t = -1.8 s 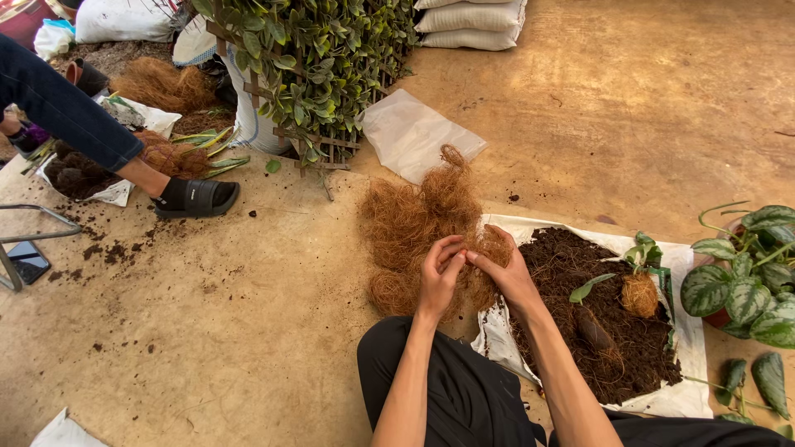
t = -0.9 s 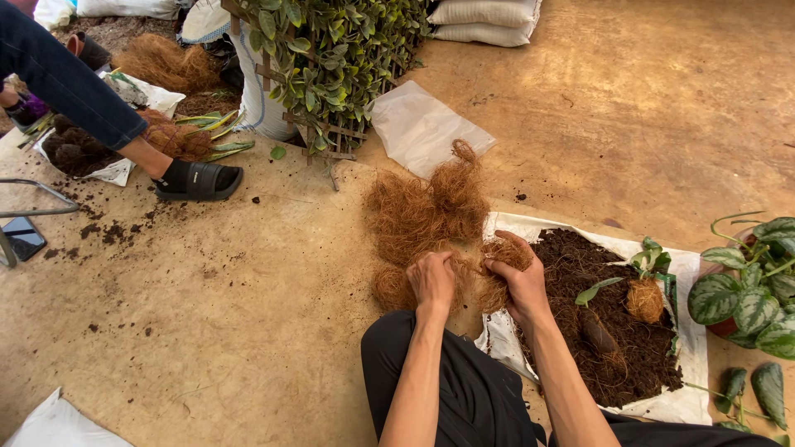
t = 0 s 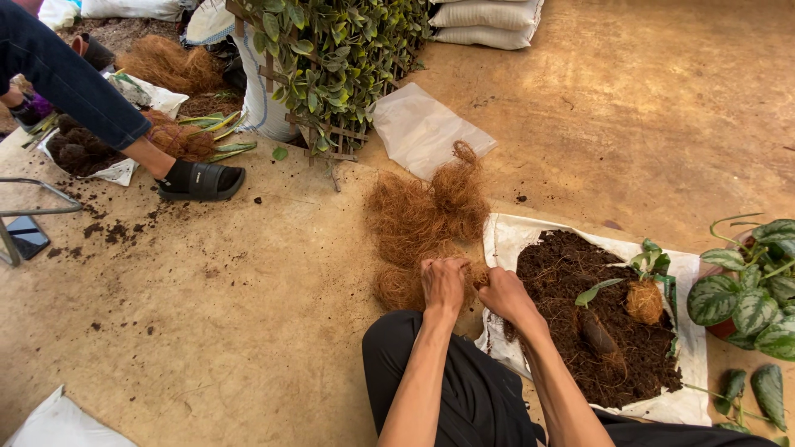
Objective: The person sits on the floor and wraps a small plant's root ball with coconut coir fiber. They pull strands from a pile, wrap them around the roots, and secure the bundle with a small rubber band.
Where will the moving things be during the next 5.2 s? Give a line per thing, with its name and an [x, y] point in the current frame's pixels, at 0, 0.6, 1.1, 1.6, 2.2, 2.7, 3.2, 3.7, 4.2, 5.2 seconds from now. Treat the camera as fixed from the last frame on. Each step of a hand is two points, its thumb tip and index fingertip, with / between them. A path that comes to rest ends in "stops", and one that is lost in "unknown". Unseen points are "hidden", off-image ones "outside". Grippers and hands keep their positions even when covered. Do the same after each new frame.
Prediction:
tuft of brown coir fiber: [478, 278] [514, 255] [542, 254] [562, 257] [536, 251] [503, 265] [506, 262] [486, 254] [468, 257] [481, 258]
left hand: [463, 268]/[463, 260] [485, 282]/[479, 263] [464, 253]/[462, 252] [429, 248]/[425, 246] [474, 320]/[476, 306] [459, 279]/[425, 258] [458, 254]/[450, 232] [479, 255]/[462, 236] [464, 253]/[443, 241] [471, 263]/[458, 240]
right hand: [492, 294]/[492, 296] [502, 255]/[504, 238] [527, 245]/[537, 231] [576, 238]/[583, 231] [520, 255]/[552, 239] [489, 272]/[504, 252] [495, 260]/[512, 246] [509, 254]/[523, 228] [486, 273]/[496, 249] [494, 261]/[505, 244]

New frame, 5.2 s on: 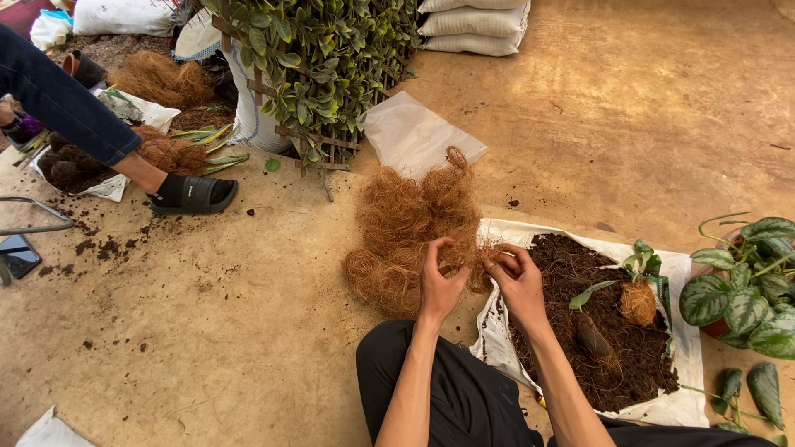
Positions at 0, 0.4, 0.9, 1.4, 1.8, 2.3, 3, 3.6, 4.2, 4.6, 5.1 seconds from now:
tuft of brown coir fiber: [476, 261] [478, 259] [454, 272] [478, 265] [469, 277] [487, 262] [488, 258] [493, 274] [513, 261] [496, 268] [473, 267]
left hand: [466, 266]/[452, 243] [472, 264]/[464, 254] [437, 249]/[431, 250] [471, 264]/[462, 257] [452, 253]/[441, 247] [477, 264]/[463, 253] [483, 275]/[473, 257] [459, 257]/[454, 255] [466, 265]/[470, 260] [492, 277]/[470, 239] [475, 259]/[459, 247]
right hand: [488, 264]/[500, 246] [485, 265]/[494, 248] [475, 282]/[479, 264] [486, 263]/[484, 256] [485, 279]/[482, 276] [483, 272]/[498, 249] [485, 266]/[496, 251] [490, 281]/[495, 267] [516, 259]/[534, 238] [502, 269]/[507, 241] [493, 274]/[508, 242]

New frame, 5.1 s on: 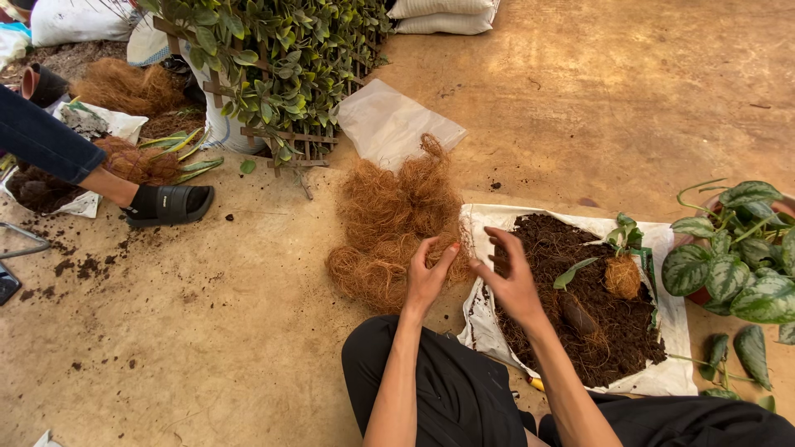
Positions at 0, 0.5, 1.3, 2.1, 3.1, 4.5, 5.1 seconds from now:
tuft of brown coir fiber: [455, 258] [481, 269] [514, 288] [538, 287] [534, 291] [537, 296] [548, 305]
single-leaf cutting with root ball: [576, 309] [576, 309] [576, 309] [600, 281] [588, 292] [561, 287] [569, 298]
left hand: [454, 251]/[440, 239] [482, 268]/[464, 242] [504, 279]/[490, 269] [519, 286]/[542, 277] [559, 327]/[544, 277] [556, 317]/[531, 278] [558, 326]/[539, 280]
right hand: [472, 265]/[486, 231] [497, 275]/[497, 244] [544, 299]/[560, 277] [575, 300]/[580, 276] [557, 311]/[573, 280] [589, 301]/[553, 283] [542, 313]/[548, 290]

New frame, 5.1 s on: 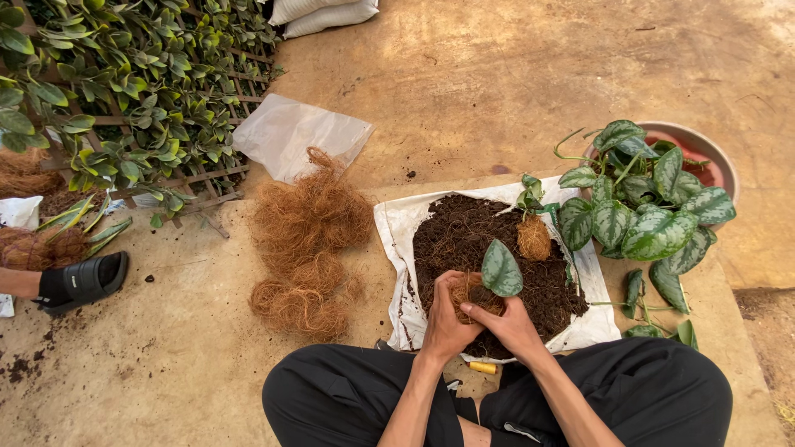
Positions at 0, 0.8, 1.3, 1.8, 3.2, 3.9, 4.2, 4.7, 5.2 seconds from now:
tuft of brown coir fiber: [473, 298] [463, 294] [466, 303] [462, 306] [453, 289] [464, 305] [486, 286] [476, 310] [475, 309]
single-leaf cutting with root ball: [481, 292] [460, 284] [467, 293] [463, 296] [448, 282] [465, 297] [491, 278] [471, 300] [469, 300]
left hand: [486, 316]/[459, 276] [479, 303]/[454, 276] [490, 310]/[465, 280] [475, 304]/[458, 287] [479, 306]/[458, 272] [486, 312]/[463, 274] [445, 293]/[428, 255] [494, 336]/[480, 293] [484, 321]/[476, 297]
right hand: [466, 310]/[473, 282] [471, 323]/[498, 259] [464, 333]/[478, 278] [459, 333]/[475, 278] [464, 343]/[479, 269] [467, 321]/[468, 290] [484, 301]/[492, 276] [467, 331]/[480, 281] [460, 338]/[487, 275]

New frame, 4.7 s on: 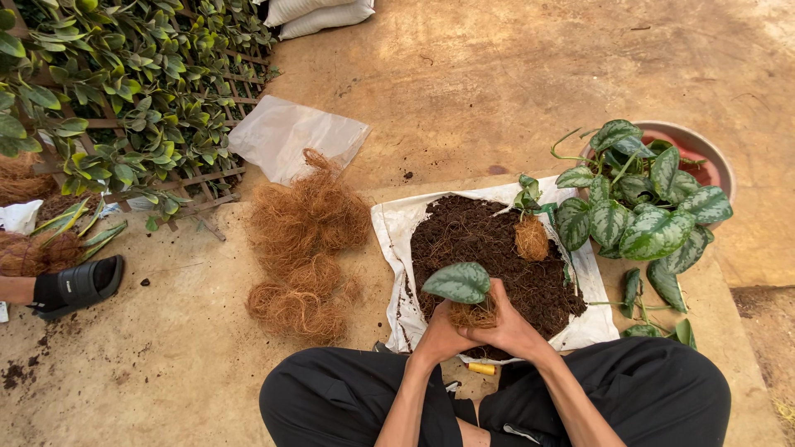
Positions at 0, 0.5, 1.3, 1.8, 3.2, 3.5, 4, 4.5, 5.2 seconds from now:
tuft of brown coir fiber: [472, 312] [472, 310] [470, 300] [499, 295] [444, 300] [452, 296] [463, 304] [456, 300] [469, 309]
single-leaf cutting with root ball: [467, 302] [465, 301] [460, 300] [493, 288] [434, 299] [442, 296] [453, 304] [446, 301] [460, 306]
left hand: [491, 337]/[476, 294] [481, 323]/[472, 298] [490, 312]/[477, 292] [488, 335]/[442, 260] [465, 299]/[457, 284] [478, 308]/[469, 292] [485, 320]/[474, 292] [468, 307]/[457, 288] [496, 326]/[481, 297]
right hand: [464, 333]/[476, 282] [457, 340]/[483, 276] [462, 331]/[469, 279] [483, 308]/[492, 273] [475, 309]/[471, 290] [474, 312]/[471, 299] [477, 314]/[477, 307] [455, 331]/[469, 287] [487, 301]/[483, 290]

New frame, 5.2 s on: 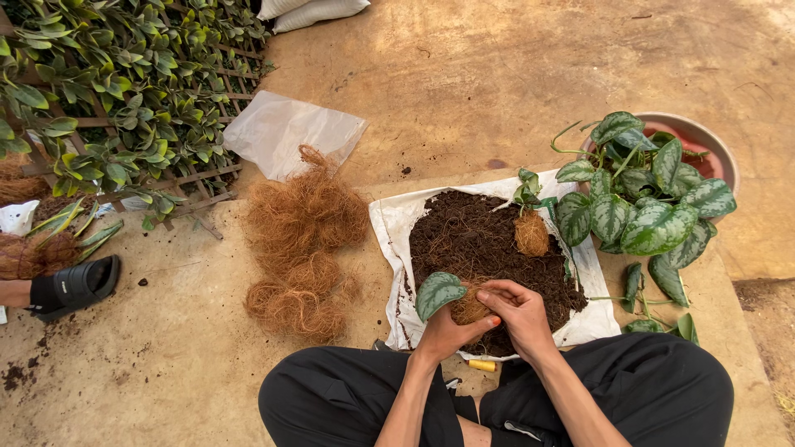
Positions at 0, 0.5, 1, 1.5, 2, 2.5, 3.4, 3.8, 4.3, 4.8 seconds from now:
tuft of brown coir fiber: [468, 305] [466, 307] [466, 306] [469, 307] [469, 305] [460, 293] [463, 296] [443, 297] [477, 303] [467, 310]
single-leaf cutting with root ball: [460, 302] [456, 302] [456, 300] [459, 301] [460, 300] [449, 294] [452, 296] [433, 298] [465, 313] [454, 319]
left hand: [495, 322]/[480, 293] [477, 307]/[472, 294] [463, 294]/[465, 317] [456, 299]/[462, 281] [461, 290]/[467, 291] [458, 289]/[459, 283] [470, 294]/[467, 285] [442, 282]/[451, 277] [491, 310]/[484, 281] [477, 302]/[475, 281]
right hand: [486, 296]/[483, 286] [492, 287]/[487, 282] [479, 297]/[475, 282] [471, 315]/[467, 289] [479, 298]/[478, 284] [457, 317]/[468, 274] [453, 322]/[469, 273] [453, 343]/[476, 267] [463, 325]/[466, 302] [456, 331]/[457, 319]

